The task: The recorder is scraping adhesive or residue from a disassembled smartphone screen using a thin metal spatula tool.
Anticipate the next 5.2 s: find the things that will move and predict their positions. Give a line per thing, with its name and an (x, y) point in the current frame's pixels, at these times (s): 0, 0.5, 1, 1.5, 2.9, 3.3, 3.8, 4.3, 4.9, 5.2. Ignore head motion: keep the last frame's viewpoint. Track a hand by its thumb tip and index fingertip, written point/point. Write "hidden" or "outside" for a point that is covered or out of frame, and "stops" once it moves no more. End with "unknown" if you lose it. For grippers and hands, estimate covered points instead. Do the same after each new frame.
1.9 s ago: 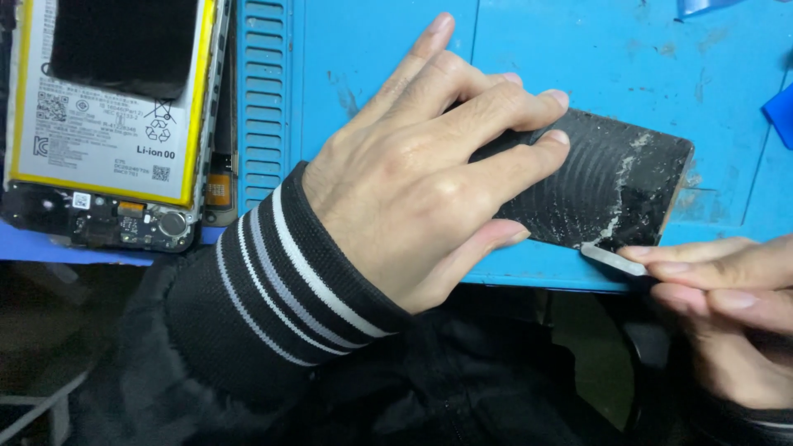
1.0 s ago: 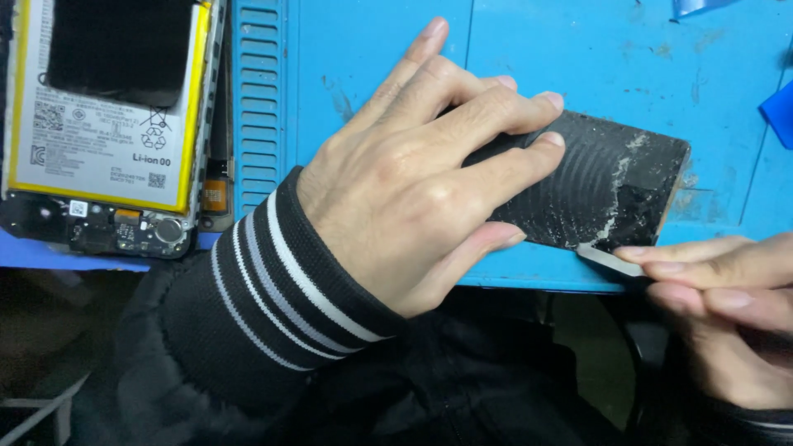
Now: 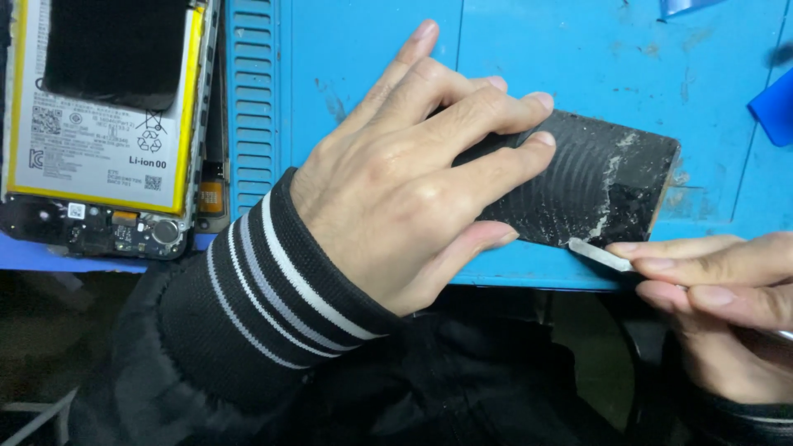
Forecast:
thin metal spatula tool: (616, 261) (618, 261) (636, 262) (621, 264) (618, 257) (632, 260) (616, 256) stops
right hand: (667, 293)/(710, 297) (667, 296)/(719, 296) (687, 298)/(738, 283) (672, 298)/(725, 304) (661, 296)/(708, 302) (684, 295)/(734, 287) (659, 286)/(703, 289) (663, 284)/(708, 292) (659, 287)/(705, 287) (653, 287)/(703, 282)

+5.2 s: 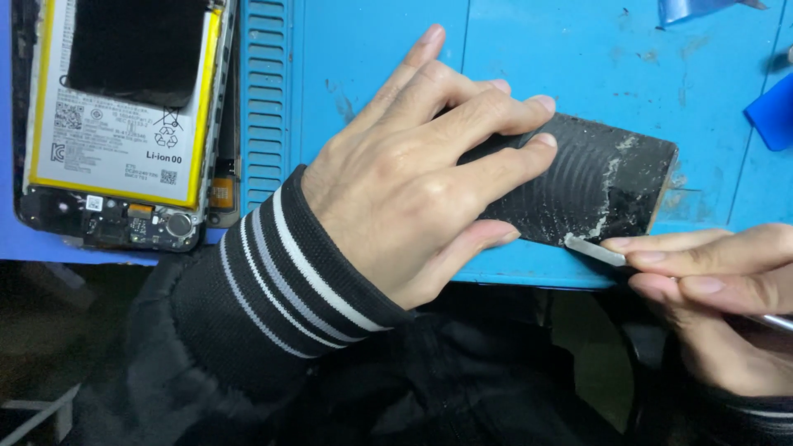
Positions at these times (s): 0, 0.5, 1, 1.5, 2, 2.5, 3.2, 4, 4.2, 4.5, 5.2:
thin metal spatula tool: (611, 256) (618, 257) (622, 258) (626, 259) (615, 254) (614, 253) (628, 261) (627, 255) (633, 256) (634, 254) (622, 252)
right hand: (650, 288)/(697, 283) (658, 286)/(708, 284) (665, 292)/(717, 291) (672, 291)/(721, 279) (652, 284)/(697, 287) (651, 280)/(695, 281) (672, 291)/(723, 288) (668, 283)/(707, 294) (670, 289)/(727, 286) (674, 285)/(727, 282) (659, 282)/(704, 293)

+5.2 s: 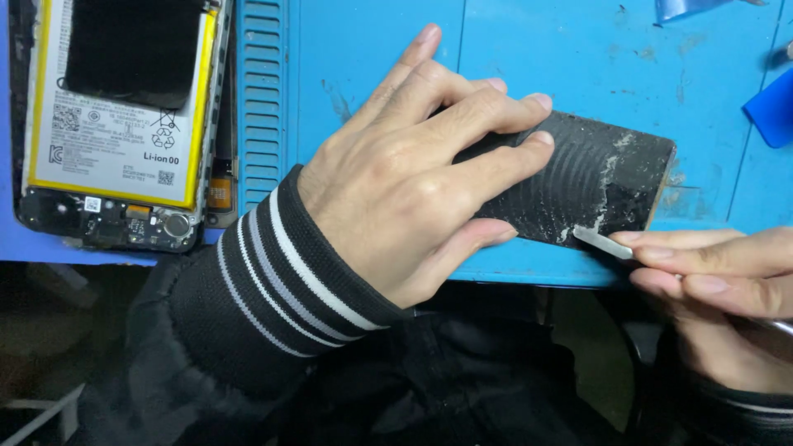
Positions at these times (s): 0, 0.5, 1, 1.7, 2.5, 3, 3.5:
thin metal spatula tool: (619, 250) (636, 253) (642, 255) (623, 254) (641, 258) outside outside
left hand: (490, 225)/(542, 147) (490, 229)/(538, 150) (492, 227)/(539, 149) (490, 229)/(540, 152) (496, 231)/(545, 150) (527, 253)/(567, 141) (527, 248)/(578, 150)
right hand: (656, 280)/(701, 291) (674, 284)/(734, 273) (681, 287)/(743, 277) (665, 280)/(710, 296) (682, 290)/(738, 287) outside (791, 164)/outside

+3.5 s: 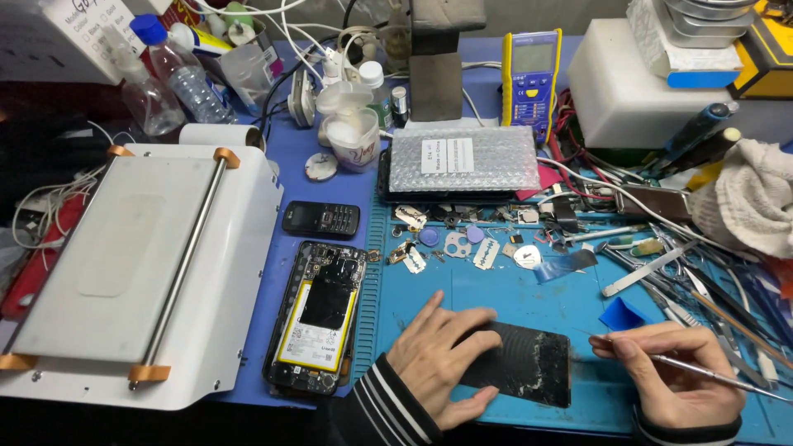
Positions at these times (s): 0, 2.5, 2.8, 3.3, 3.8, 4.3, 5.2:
thin metal spatula tool: (682, 365) (656, 361) (627, 357) (662, 379) (649, 384) (654, 408) (652, 385)
left hand: (487, 389)/(496, 341) outside (407, 410)/(395, 374) (446, 433)/(449, 402) outside (504, 393)/(499, 309) (495, 400)/(503, 316)
right hand: (622, 348)/(650, 343) (709, 372)/(682, 356) (661, 358)/(659, 362) (621, 345)/(633, 359) (609, 355)/(641, 363) (611, 394)/(633, 394) (598, 384)/(613, 367)

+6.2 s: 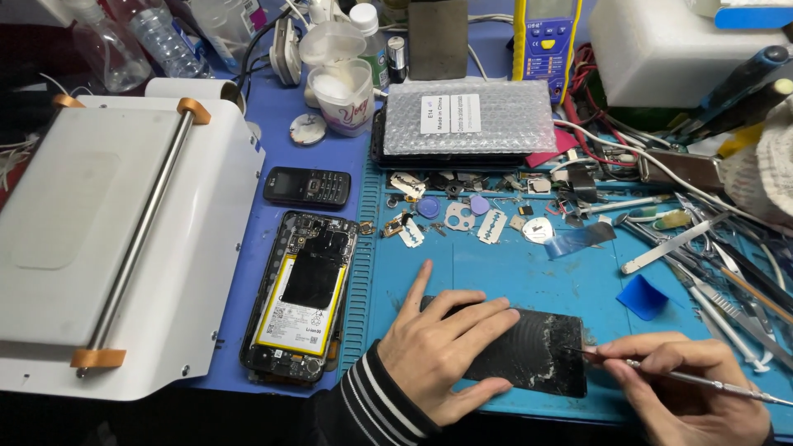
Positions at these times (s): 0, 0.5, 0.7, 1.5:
thin metal spatula tool: (684, 378) (677, 387) (678, 393) (675, 407)
right hand: (617, 374)/(657, 362) (607, 374)/(632, 368) (603, 380)/(628, 378) (590, 380)/(623, 393)

